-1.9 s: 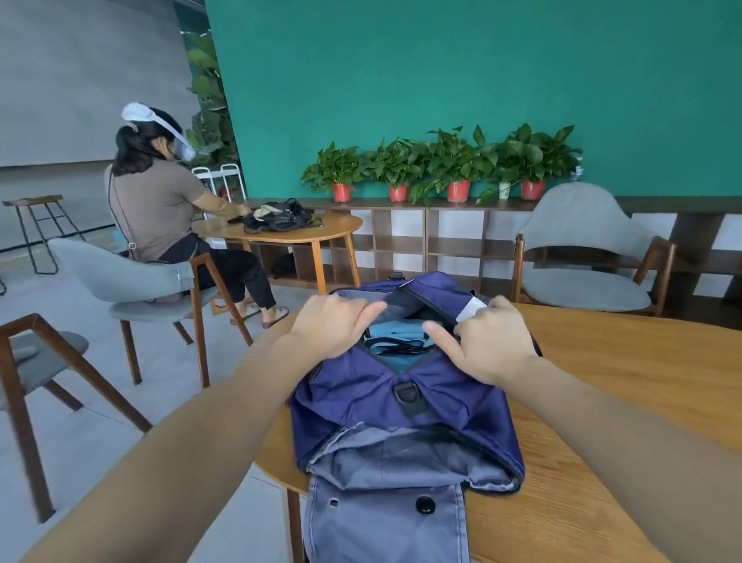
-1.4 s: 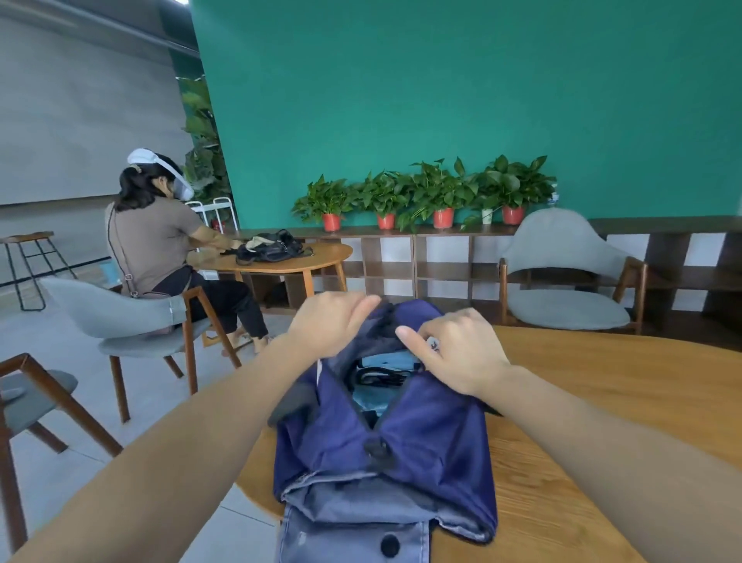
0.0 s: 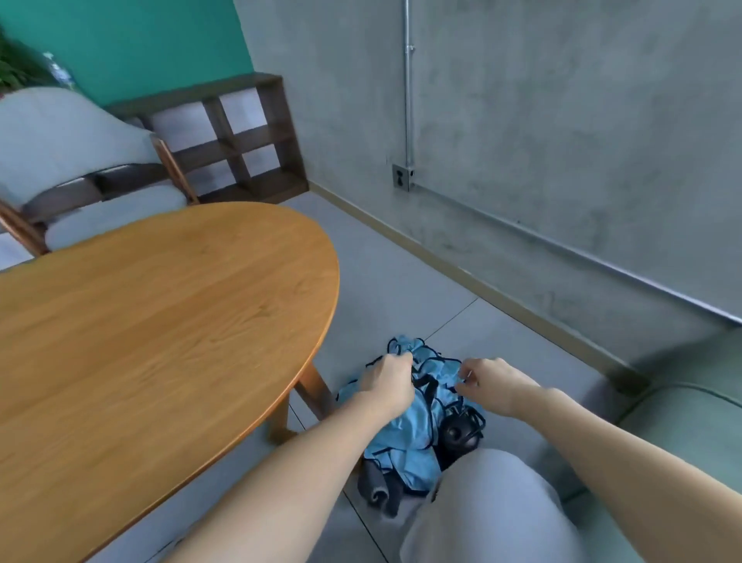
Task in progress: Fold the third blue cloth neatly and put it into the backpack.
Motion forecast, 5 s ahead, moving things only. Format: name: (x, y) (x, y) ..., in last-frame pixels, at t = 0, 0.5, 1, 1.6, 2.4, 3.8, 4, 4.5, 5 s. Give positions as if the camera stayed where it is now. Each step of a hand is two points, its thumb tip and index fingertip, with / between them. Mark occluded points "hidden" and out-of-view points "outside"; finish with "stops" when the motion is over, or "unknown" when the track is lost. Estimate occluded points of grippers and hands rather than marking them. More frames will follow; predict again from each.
light blue vest with black trim: (400, 420) (387, 393) (387, 387) (393, 398) (396, 229) outside outside outside (3, 347)
left hand: (402, 378)/(407, 370) (404, 400)/(406, 385) (396, 394)/(397, 370) (403, 350)/(381, 328) (275, 82)/(282, 119) outside outside outside outside
right hand: (458, 384)/(463, 383) (427, 408)/(425, 405) (424, 402)/(424, 398) (417, 316)/(413, 324) outside (51, 410)/(73, 383) (61, 386)/(94, 343) (107, 326)/(143, 339) (50, 413)/(62, 391)

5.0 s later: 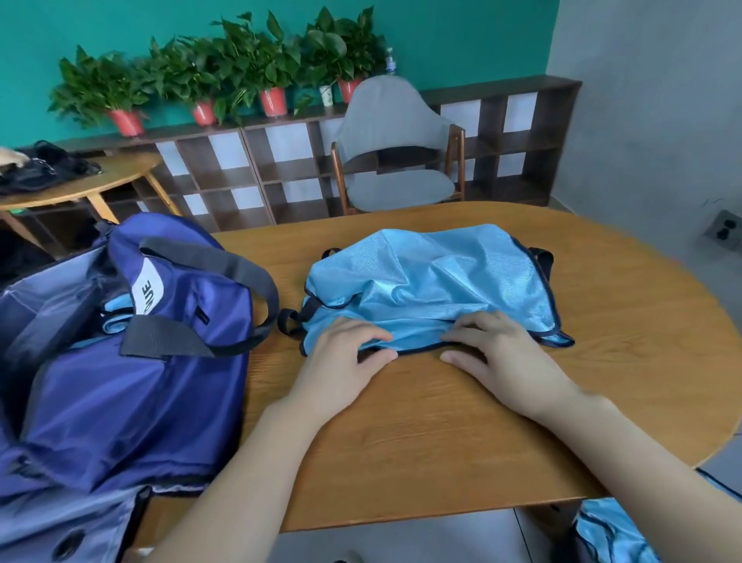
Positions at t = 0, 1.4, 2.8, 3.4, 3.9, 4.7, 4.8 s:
light blue vest with black trim: (427, 288) (422, 301) (442, 331) (433, 337) stops
left hand: (397, 350)/(394, 333) (335, 349)/(342, 330) (426, 336)/(437, 309) (430, 307)/(443, 287) (428, 315)/(439, 306) (463, 328)/(461, 313) (450, 320)/(453, 313)
right hand: (445, 356)/(441, 339) (533, 352)/(528, 340) (451, 347)/(452, 334) (455, 332)/(456, 299) (483, 321)/(474, 306) (477, 325)/(482, 316) (479, 330)/(479, 319)

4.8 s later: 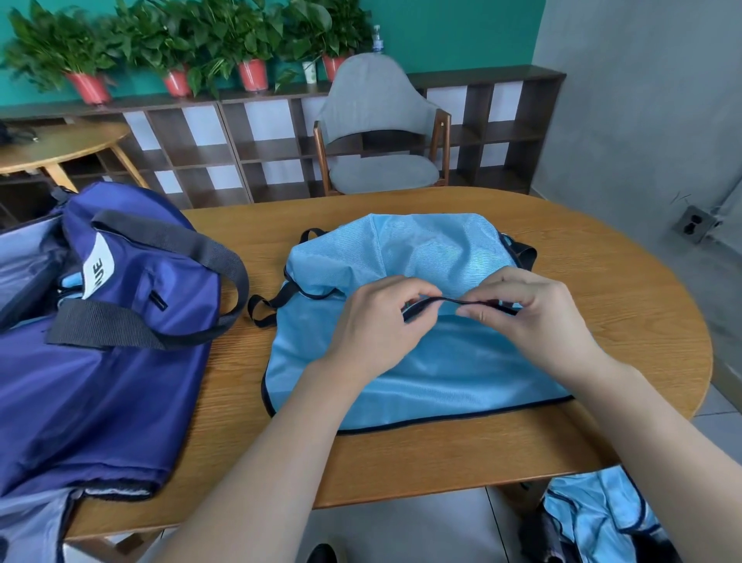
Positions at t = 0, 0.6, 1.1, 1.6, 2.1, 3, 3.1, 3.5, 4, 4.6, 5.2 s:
light blue vest with black trim: (417, 319) (429, 319) (419, 321) (427, 331) (436, 356) (478, 365) (492, 330) hidden hidden hidden outside
left hand: (432, 302)/(436, 294) (337, 284)/(347, 270) (293, 381)/(291, 367) (278, 406)/(308, 415) (324, 540)/(314, 442) (59, 174)/(96, 154) unknown
right hand: (461, 313)/(461, 301) (512, 303)/(510, 289) (561, 322)/(553, 310) (570, 399)/(555, 396) (577, 501)/(556, 420) outside outside unknown

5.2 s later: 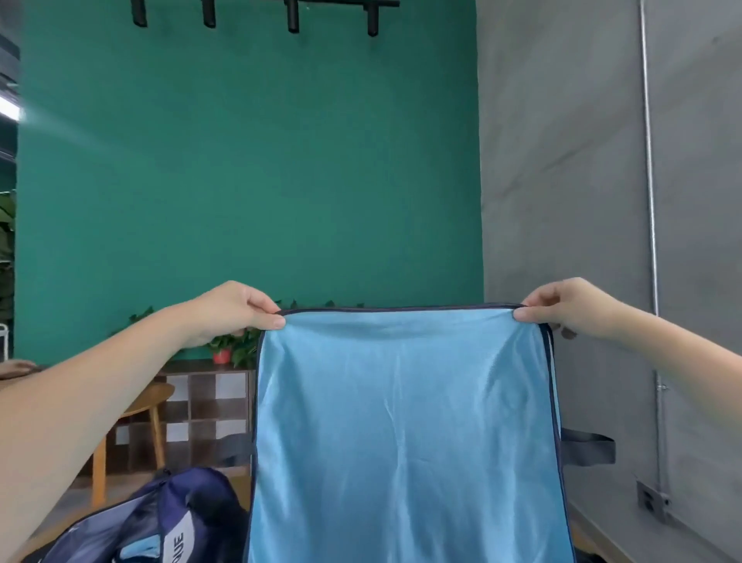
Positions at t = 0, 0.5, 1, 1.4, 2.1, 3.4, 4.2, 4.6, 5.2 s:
light blue vest with black trim: (406, 447) (398, 356) (394, 411) outside outside outside outside outside outside
left hand: (283, 324)/(279, 324) (302, 238)/(306, 233) (275, 363)/(277, 359) (287, 469)/(287, 472) (304, 562)/outside (304, 527)/(308, 518) (309, 522)/(307, 517) (305, 531)/(303, 516) (337, 559)/(336, 530)
right hand: (513, 318)/(526, 320) (486, 234)/(491, 235) (512, 362)/(513, 358) (546, 481)/(550, 478) (503, 562)/outside (337, 537)/(334, 537) (348, 533)/(341, 531) (347, 537)/(340, 534) outside/(495, 549)

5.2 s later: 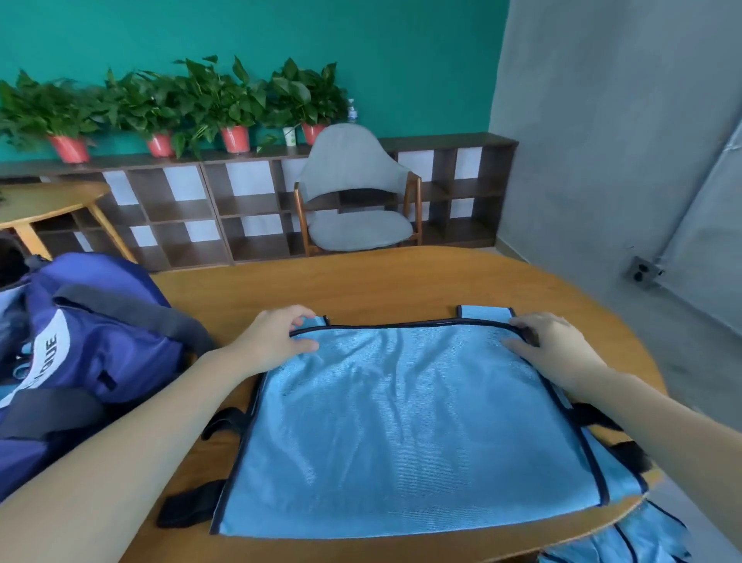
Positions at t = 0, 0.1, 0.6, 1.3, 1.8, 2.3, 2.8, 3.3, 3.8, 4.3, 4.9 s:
light blue vest with black trim: (412, 424) (411, 424) (414, 422) (404, 395) (405, 397) (415, 402) (410, 380) (420, 396) (433, 424) (443, 446) (484, 518)
left hand: (317, 346)/(315, 317) (314, 349)/(314, 320) (304, 344)/(300, 337) (285, 300)/(281, 298) (284, 315)/(276, 292) (354, 439)/(336, 393) (346, 350)/(342, 317) (375, 459)/(373, 442) (340, 531)/(349, 517) outside (337, 536)/(334, 539)
right hand: (505, 340)/(508, 325) (511, 343)/(517, 326) (511, 347)/(519, 340) (501, 302)/(507, 304) (503, 306)/(510, 304) (464, 388)/(458, 345) (474, 397)/(469, 364) (504, 431)/(500, 408) (570, 559)/(543, 478) (585, 547)/(570, 517) (626, 542)/(634, 537)

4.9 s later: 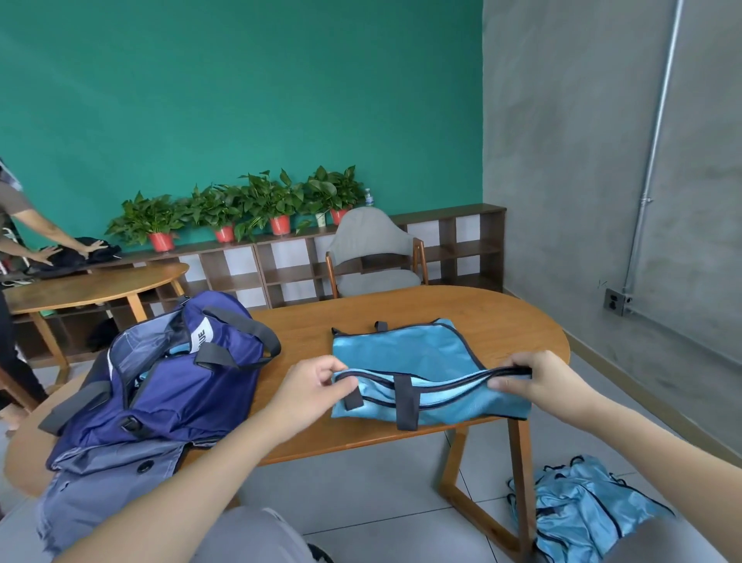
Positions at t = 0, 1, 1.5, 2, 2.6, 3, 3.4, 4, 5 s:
light blue vest with black trim: (420, 374) (407, 384) (402, 380) (401, 377) (405, 381) (404, 379) (407, 381) (416, 372) (424, 361)
left hand: (353, 381)/(352, 382) (338, 347)/(337, 349) (331, 335)/(333, 343) (336, 335)/(339, 339) (343, 358)/(345, 344) (361, 364)/(357, 365) (358, 358)/(357, 350) (361, 356)/(363, 349) (394, 398)/(392, 404)
right hand: (489, 384)/(495, 384) (441, 336)/(460, 350) (430, 332)/(432, 319) (395, 357)/(377, 347) (376, 372)/(372, 338) (377, 369)/(378, 356) (370, 370)/(371, 346) (379, 357)/(392, 339) (441, 377)/(439, 371)

